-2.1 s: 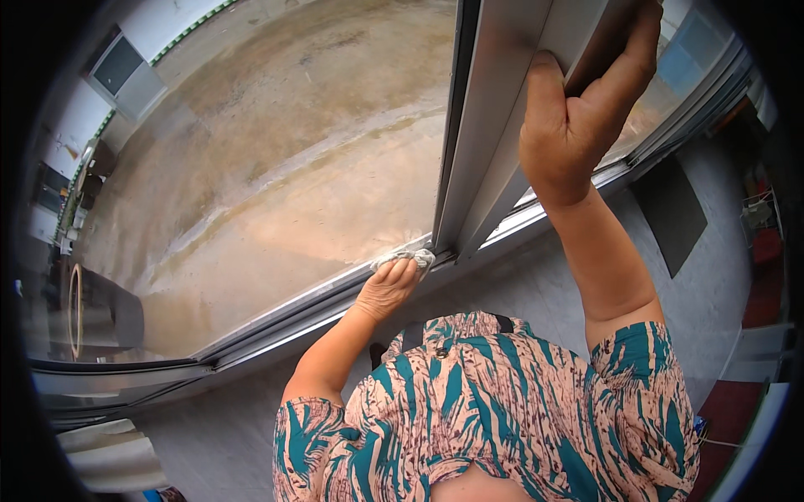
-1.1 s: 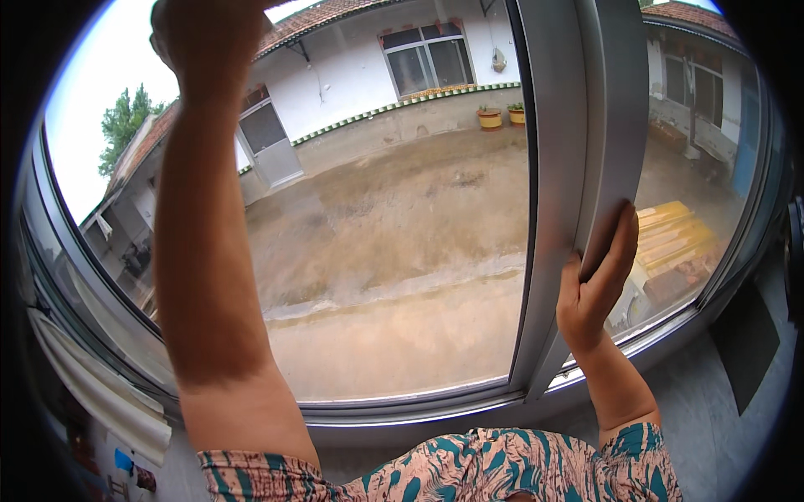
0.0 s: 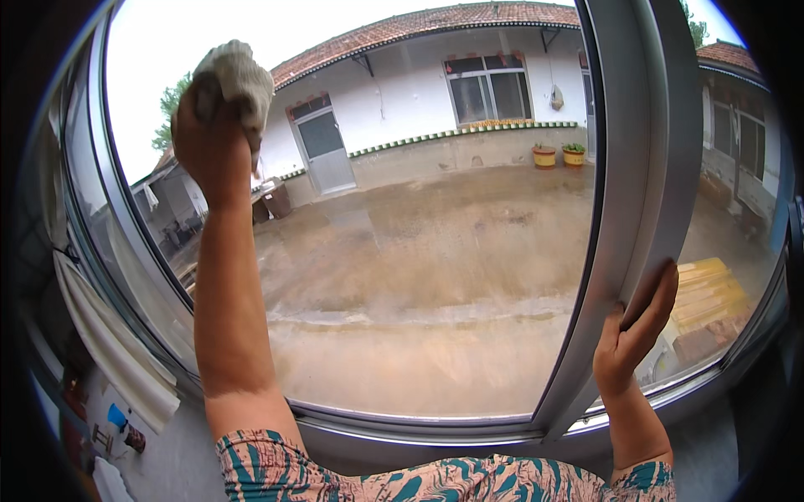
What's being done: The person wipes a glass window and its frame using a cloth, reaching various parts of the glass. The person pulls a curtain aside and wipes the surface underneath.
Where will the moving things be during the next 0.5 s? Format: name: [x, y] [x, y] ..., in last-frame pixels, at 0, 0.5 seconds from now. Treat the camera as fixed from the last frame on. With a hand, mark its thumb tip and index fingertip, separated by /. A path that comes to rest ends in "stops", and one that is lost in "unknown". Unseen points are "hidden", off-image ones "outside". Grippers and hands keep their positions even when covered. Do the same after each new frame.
grey wiping cloth: [236, 90] [461, 320]
left hand: [234, 96]/[210, 84] [466, 329]/[477, 315]
right hand: [630, 306]/[671, 268] [633, 283]/[676, 244]

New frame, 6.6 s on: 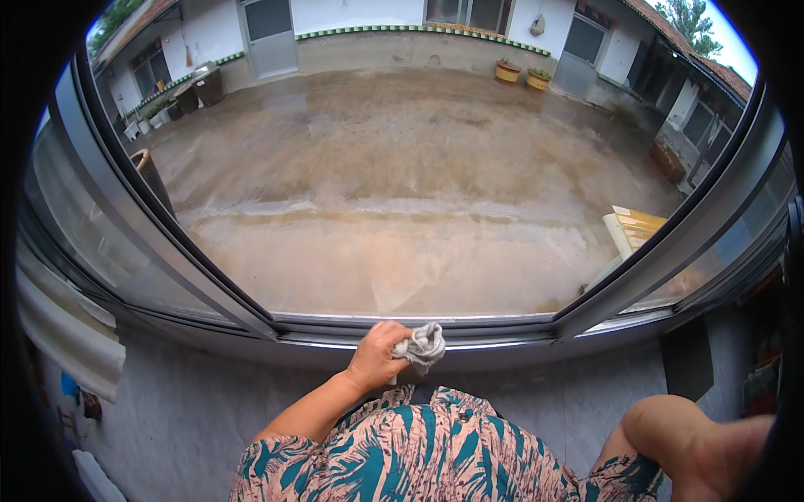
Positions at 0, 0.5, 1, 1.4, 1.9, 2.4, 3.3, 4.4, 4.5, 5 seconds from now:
grey wiping cloth: [421, 345] [284, 249] [294, 315] [310, 325] [337, 336] [297, 321] [354, 319] [467, 312] [464, 314] [465, 360]
left hand: [407, 352]/[411, 331] [277, 249]/[244, 238] [273, 309]/[261, 306] [281, 323]/[291, 307] [302, 312]/[314, 306] [272, 318]/[280, 306] [332, 301]/[345, 297] [362, 433]/[359, 428] [361, 438]/[359, 433] [367, 413]/[367, 415]

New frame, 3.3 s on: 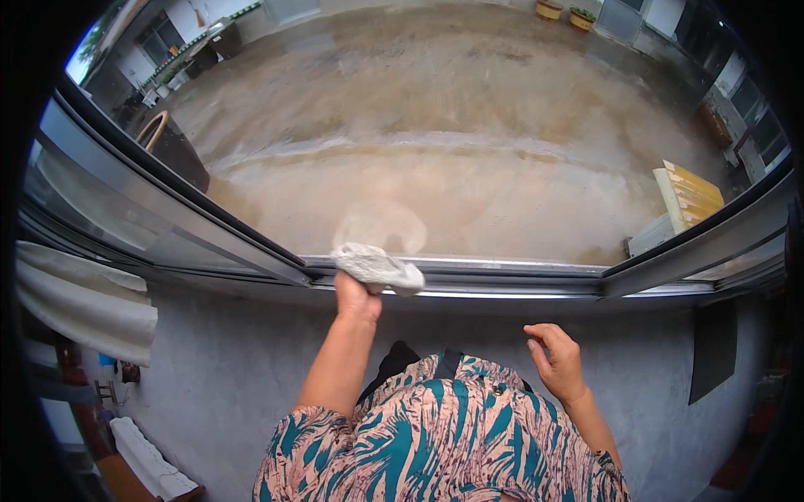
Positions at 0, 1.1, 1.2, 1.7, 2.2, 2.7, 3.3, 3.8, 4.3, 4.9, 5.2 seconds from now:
grey wiping cloth: [377, 269] [497, 272] [494, 274] [494, 319] [488, 322] [393, 346] [363, 335] [348, 342] [352, 322] [356, 102] outside
left hand: [353, 251]/[366, 246] [387, 385]/[385, 379] [385, 389]/[384, 383] [392, 364]/[393, 366] [384, 353]/[385, 357] [365, 469]/[377, 470] [444, 500]/[448, 483] [493, 482]/[496, 471] [494, 469]/[495, 457] [404, 466]/[403, 466] [383, 456]/[382, 454]
right hand: [532, 343]/[530, 331] [491, 293]/[497, 254] [487, 299]/[490, 259] [487, 341]/[492, 305] [480, 341]/[486, 308] [411, 368]/[372, 336] [389, 346]/[341, 337] [375, 344]/[331, 348] [378, 325]/[334, 327] [362, 111]/[333, 64] outside

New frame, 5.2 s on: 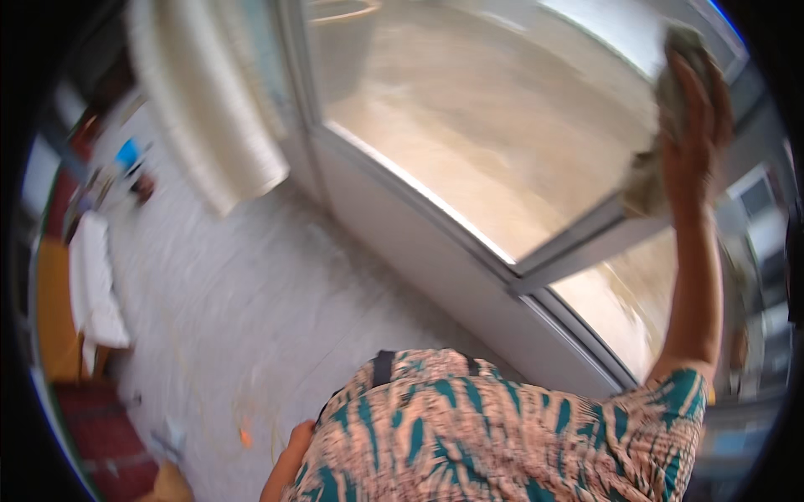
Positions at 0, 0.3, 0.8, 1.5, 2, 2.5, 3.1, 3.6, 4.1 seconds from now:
grey wiping cloth: [672, 113] [640, 124] [535, 233] [581, 183] [529, 199] [751, 189] [634, 232] [731, 304] [733, 329]
sliding glass window pane: [490, 113] [490, 113] [490, 113] [490, 113] [490, 113] [490, 113] [490, 113] [585, 84] [635, 74]
left hand: [321, 430]/[319, 428] [316, 416]/[315, 415] [314, 406]/[315, 404] [320, 407]/[321, 404] [332, 380]/[332, 376] [365, 247]/[365, 237] [330, 72]/[318, 56] [307, 83]/[301, 69] [346, 92]/[337, 81]
right hand: [665, 114]/[677, 75] [621, 129]/[628, 96] [544, 261]/[532, 249] [581, 212]/[571, 197] [542, 238]/[530, 221] unknown

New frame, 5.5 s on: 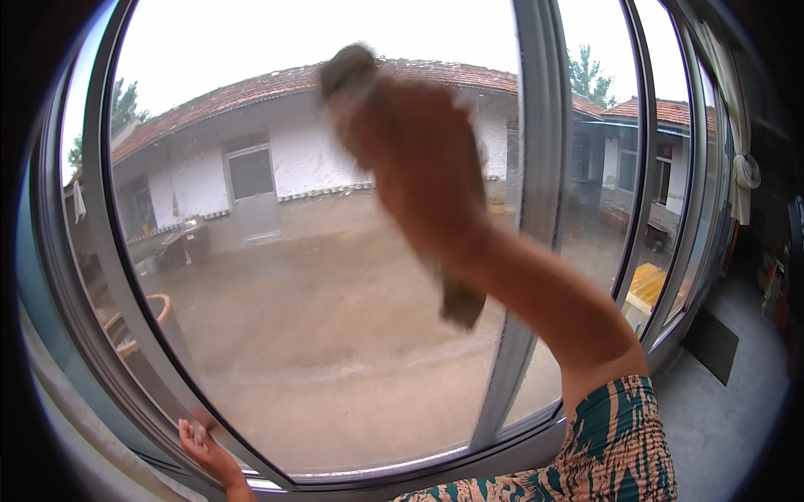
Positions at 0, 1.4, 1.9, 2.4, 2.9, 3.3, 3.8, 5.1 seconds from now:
grey wiping cloth: [396, 138] [365, 183] [418, 294] [451, 297] [468, 315] [405, 417] [251, 395] [231, 231]
sliding glass window pane: [352, 264] [353, 303] [414, 259] [480, 246] [493, 260] [573, 294] stops
cream patterned curtain: hidden hidden hidden hidden hidden hidden [43, 307] [61, 235]
left hand: [197, 428]/[182, 420] [218, 388]/[231, 377] [265, 315]/[274, 316] [315, 308]/[319, 295] [335, 313]/[324, 282] [151, 343]/[153, 331] [114, 289]/[109, 301] [100, 271]/[139, 267]
right hand: [377, 141]/[361, 130] [342, 209]/[334, 186] [410, 320]/[399, 285] [441, 307]/[451, 270] [467, 307]/[475, 272] [408, 428]/[395, 401] [261, 408]/[234, 384] [234, 264]/[219, 246]

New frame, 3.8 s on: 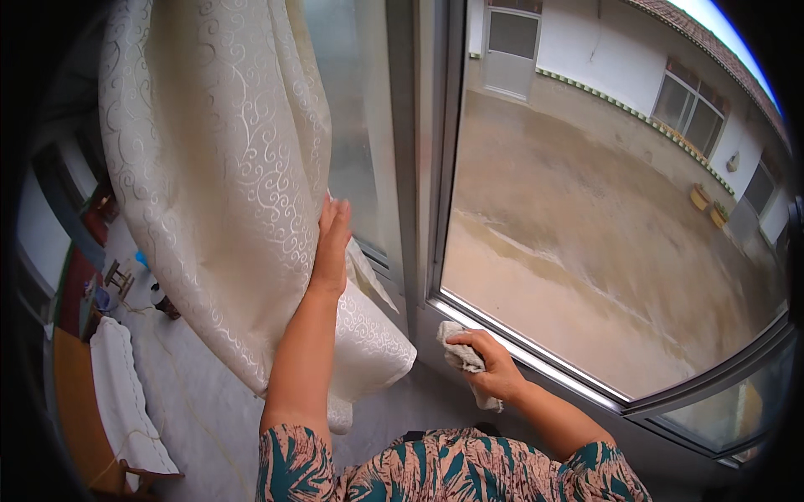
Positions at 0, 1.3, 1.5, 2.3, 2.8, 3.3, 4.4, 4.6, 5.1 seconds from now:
grey wiping cloth: [464, 356] [523, 187] [479, 277] [478, 254] [575, 127] [461, 198] [501, 208] [483, 297] [450, 470]
cream patterned curtain: [226, 188] [319, 142] [357, 122] [370, 103] [371, 84] [375, 81] [412, 118] [430, 153] [552, 287]
left hand: [344, 207]/[329, 199] [325, 185]/[382, 178] [351, 169]/[401, 174] [358, 178]/[396, 179] [357, 181]/[396, 182] [354, 182]/[389, 184] [414, 186]/[443, 222] [460, 235]/[478, 277] [463, 456]/[470, 461]
right hand: [464, 369]/[454, 342] [511, 221]/[504, 202] [472, 289]/[467, 278] [458, 253]/[453, 243] [559, 35]/[560, 18] [411, 144]/[398, 134] [492, 233]/[485, 209] [475, 301]/[476, 287] [447, 456]/[455, 450]

